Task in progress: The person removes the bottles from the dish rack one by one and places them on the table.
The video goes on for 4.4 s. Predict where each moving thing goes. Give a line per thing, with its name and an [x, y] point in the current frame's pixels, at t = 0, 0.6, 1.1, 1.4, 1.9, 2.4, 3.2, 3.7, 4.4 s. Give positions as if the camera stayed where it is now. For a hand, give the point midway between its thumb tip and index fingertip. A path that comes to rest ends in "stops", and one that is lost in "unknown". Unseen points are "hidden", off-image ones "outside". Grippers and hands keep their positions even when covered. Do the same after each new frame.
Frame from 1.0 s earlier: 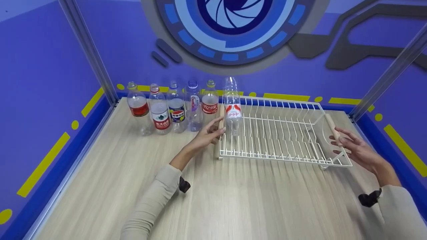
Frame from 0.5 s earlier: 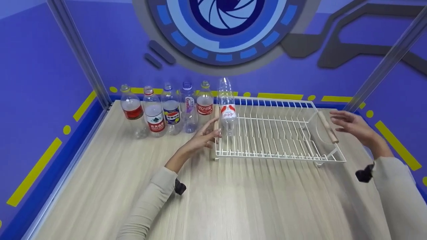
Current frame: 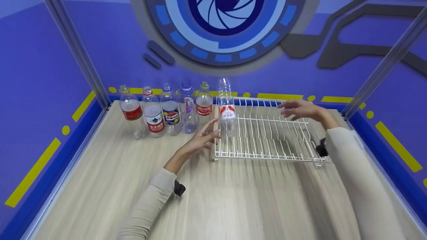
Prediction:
clear water bottle with red and white label: [227, 109] [227, 109] [227, 109] [227, 109] [230, 108] [239, 110] [256, 116] [261, 114] [248, 126]
right hand: [282, 112] [243, 117] [233, 126] [232, 129] [237, 124] [252, 120] [278, 116] [285, 115] [276, 125]

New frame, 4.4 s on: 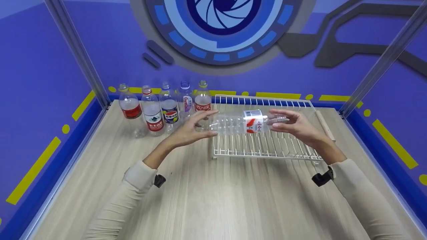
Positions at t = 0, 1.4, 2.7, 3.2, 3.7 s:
clear water bottle with red and white label: [246, 123] [227, 129] [130, 99] [111, 112] [110, 125]
left hand: [220, 125] [211, 132] [139, 121] [122, 125] [118, 135]
right hand: [273, 123] [282, 131] [329, 128] stops

